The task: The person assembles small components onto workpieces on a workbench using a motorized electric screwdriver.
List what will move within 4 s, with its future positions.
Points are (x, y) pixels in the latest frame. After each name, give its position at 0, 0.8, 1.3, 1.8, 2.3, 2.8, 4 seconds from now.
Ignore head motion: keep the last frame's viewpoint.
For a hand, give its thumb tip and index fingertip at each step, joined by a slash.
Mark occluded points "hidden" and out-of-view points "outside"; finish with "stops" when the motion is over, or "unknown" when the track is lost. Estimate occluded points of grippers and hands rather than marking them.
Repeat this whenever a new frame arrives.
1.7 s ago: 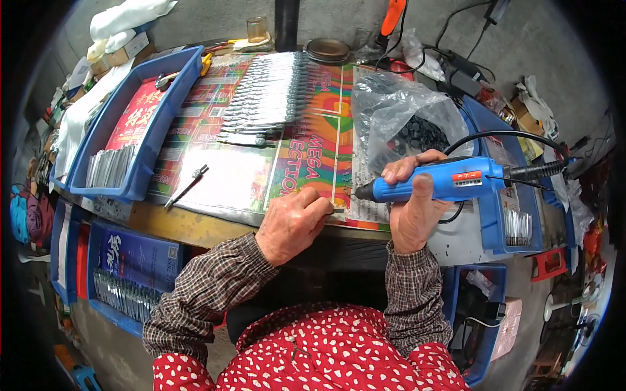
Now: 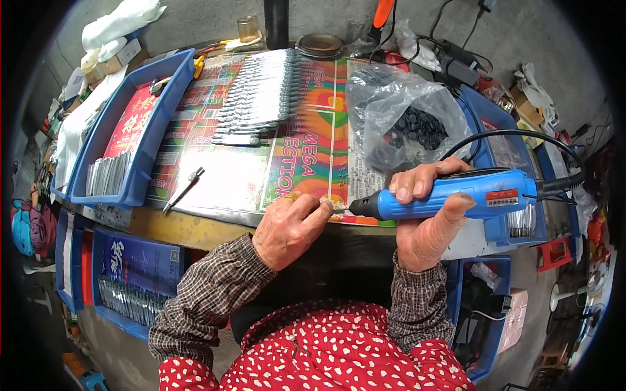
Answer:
blue electric screwdriver: (458, 195) (462, 212) (443, 248) (403, 288) (387, 290) (378, 286) (356, 282)
slim metal workpiece with dark head: (331, 206) (322, 208) (282, 251) (285, 272) (298, 268) (302, 264) (303, 264)
left hand: (319, 217)/(328, 205) (315, 213)/(320, 200) (286, 257)/(291, 248) (291, 274)/(296, 267) (305, 269)/(310, 272) (309, 266)/(310, 273) (311, 266)/(312, 272)
right hand: (476, 207)/(442, 162) (474, 225)/(452, 176) (443, 285)/(432, 201) (383, 338)/(377, 242) (381, 351)/(352, 258) (378, 351)/(346, 255) (348, 342)/(324, 245)

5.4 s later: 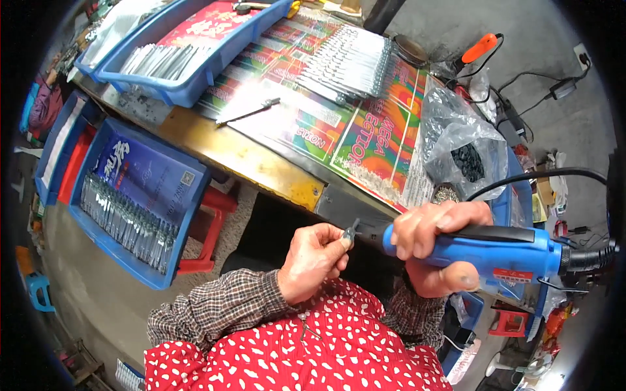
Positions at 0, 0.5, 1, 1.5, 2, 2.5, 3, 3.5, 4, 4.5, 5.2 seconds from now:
blue electric screwdriver: (475, 250) (494, 240) (494, 230) (501, 226) (493, 215) (490, 201) (490, 200) (500, 208) (509, 214) stops
slim metal workpiece with dark head: (348, 236) (303, 150) (285, 114) (265, 121) stops
slim metal workpiece with dark head: (323, 93) (323, 93) (323, 93) (323, 93) (342, 118) (359, 123) (378, 169) (401, 192) (403, 188) (401, 190) (397, 191)
left hand: (350, 242)/(350, 246) (282, 162)/(286, 152) (268, 108)/(277, 103) (324, 106)/(323, 101) (331, 116)/(332, 110) (355, 135)/(360, 121) (370, 173)/(383, 164) (383, 195)/(389, 189) (385, 191)/(390, 186) (381, 191)/(396, 184) (378, 197)/(394, 188)
right hand: (453, 298)/(454, 213) (490, 262)/(474, 210) (477, 240)/(473, 203) (499, 236)/(478, 202) (482, 205)/(479, 187) (480, 187)/(482, 175) (476, 184)/(483, 174) (500, 203)/(493, 184) (514, 217)/(501, 189) (514, 218)/(502, 190) (516, 226)/(497, 193)

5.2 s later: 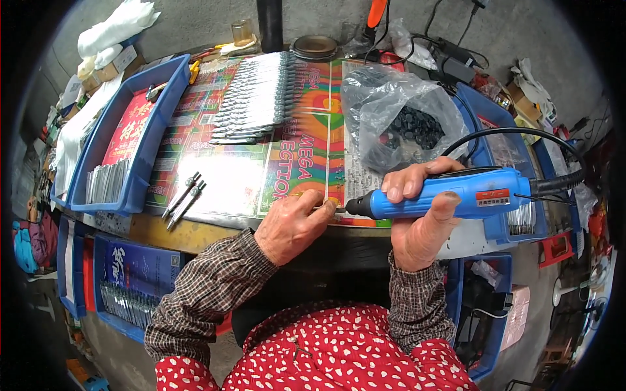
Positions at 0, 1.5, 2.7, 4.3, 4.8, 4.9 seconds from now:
blue electric screwdriver: (452, 194) (457, 197) (473, 216) hidden (468, 217) (467, 217)
right hand: (460, 205)/(433, 163) (459, 202)/(443, 167) (488, 226)/(454, 183) unknown

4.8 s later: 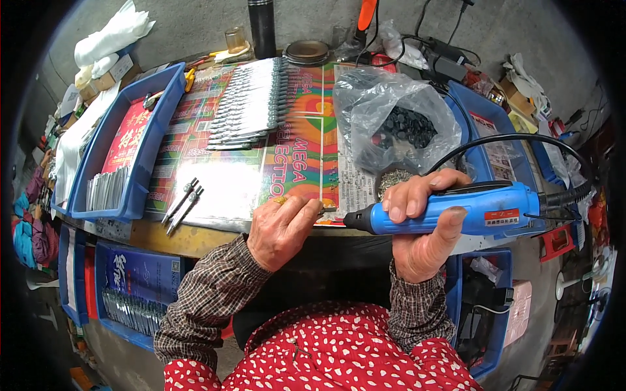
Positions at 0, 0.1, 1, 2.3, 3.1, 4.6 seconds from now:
blue electric screwdriver: (456, 210) (455, 210) (453, 213) (427, 235) (396, 259) (364, 279)
slim metal workpiece with dark head: (322, 210) (322, 210) (314, 210) (287, 257) (291, 273) (303, 264)
left hand: (308, 216)/(316, 204) (308, 216)/(316, 204) (304, 216)/(311, 203) (287, 266)/(290, 256) (292, 279)/(296, 271) (306, 269)/(307, 274)
right hand: (464, 215)/(436, 179) (463, 214)/(436, 179) (448, 220)/(435, 181) (427, 253)/(409, 198) (373, 288)/(379, 220) (353, 323)/(345, 248)

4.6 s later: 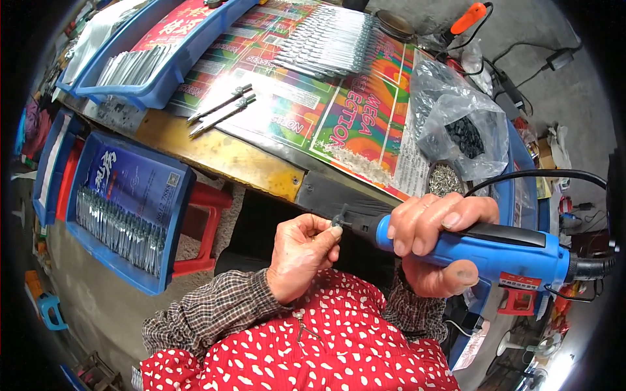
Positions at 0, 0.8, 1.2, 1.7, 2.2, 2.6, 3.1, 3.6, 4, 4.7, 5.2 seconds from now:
blue electric screwdriver: (475, 251) (468, 237) (468, 246) (461, 248) (458, 237) (461, 245) (493, 239) (504, 227) (502, 223) (499, 217) (505, 217)
slim metal workpiece with dark head: (336, 222) (338, 222) (339, 222) (339, 222) (338, 221) (337, 223) (303, 195) (249, 112) (235, 114) stops
left hand: (339, 228)/(336, 234) (341, 229)/(339, 235) (341, 228)/(339, 234) (341, 228)/(339, 234) (341, 226)/(339, 234) (341, 226)/(339, 234) (298, 205)/(300, 196) (232, 115)/(237, 109) (304, 84)/(305, 78) (343, 83)/(348, 69) (344, 74)/(348, 68)
right hand: (446, 296)/(460, 215) (428, 275)/(419, 197) (431, 291)/(418, 201) (429, 304)/(416, 205) (396, 278)/(397, 189) (417, 289)/(408, 200) (453, 272)/(461, 200) (467, 239)/(465, 193) unknown

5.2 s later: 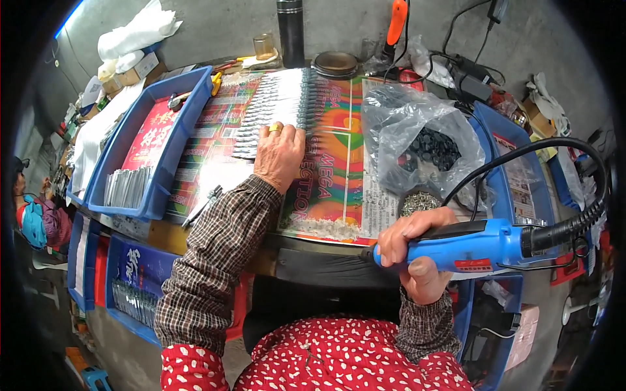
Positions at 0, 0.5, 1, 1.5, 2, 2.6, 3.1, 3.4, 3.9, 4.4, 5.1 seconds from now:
blue electric screwdriver: (454, 247) (455, 221) (442, 200) (445, 205) (448, 240) (449, 253) (451, 254) (454, 252) (455, 253) (444, 249) (429, 244)
slim metal workpiece with dark head: hidden (292, 124) (297, 178) (316, 229) (337, 247) (331, 250) (336, 247) (335, 248) (326, 253) (321, 259) (313, 253)
left hand: (296, 144)/(297, 137) (291, 132)/(290, 120) (299, 184)/(302, 168) (314, 236)/(315, 224) (324, 257)/(328, 248) (324, 255)/(326, 248) (324, 255)/(331, 240) (322, 258)/(332, 244) (322, 263)/(332, 248) (321, 266)/(331, 252) (303, 255)/(306, 249)
right hand: (410, 265)/(413, 226) (424, 218)/(426, 194) (408, 194)/(420, 172) (403, 196)/(424, 174) (440, 251)/(437, 202) (446, 278)/(438, 217) (443, 279)/(437, 215) (447, 276)/(441, 216) (461, 276)/(438, 217) unknown

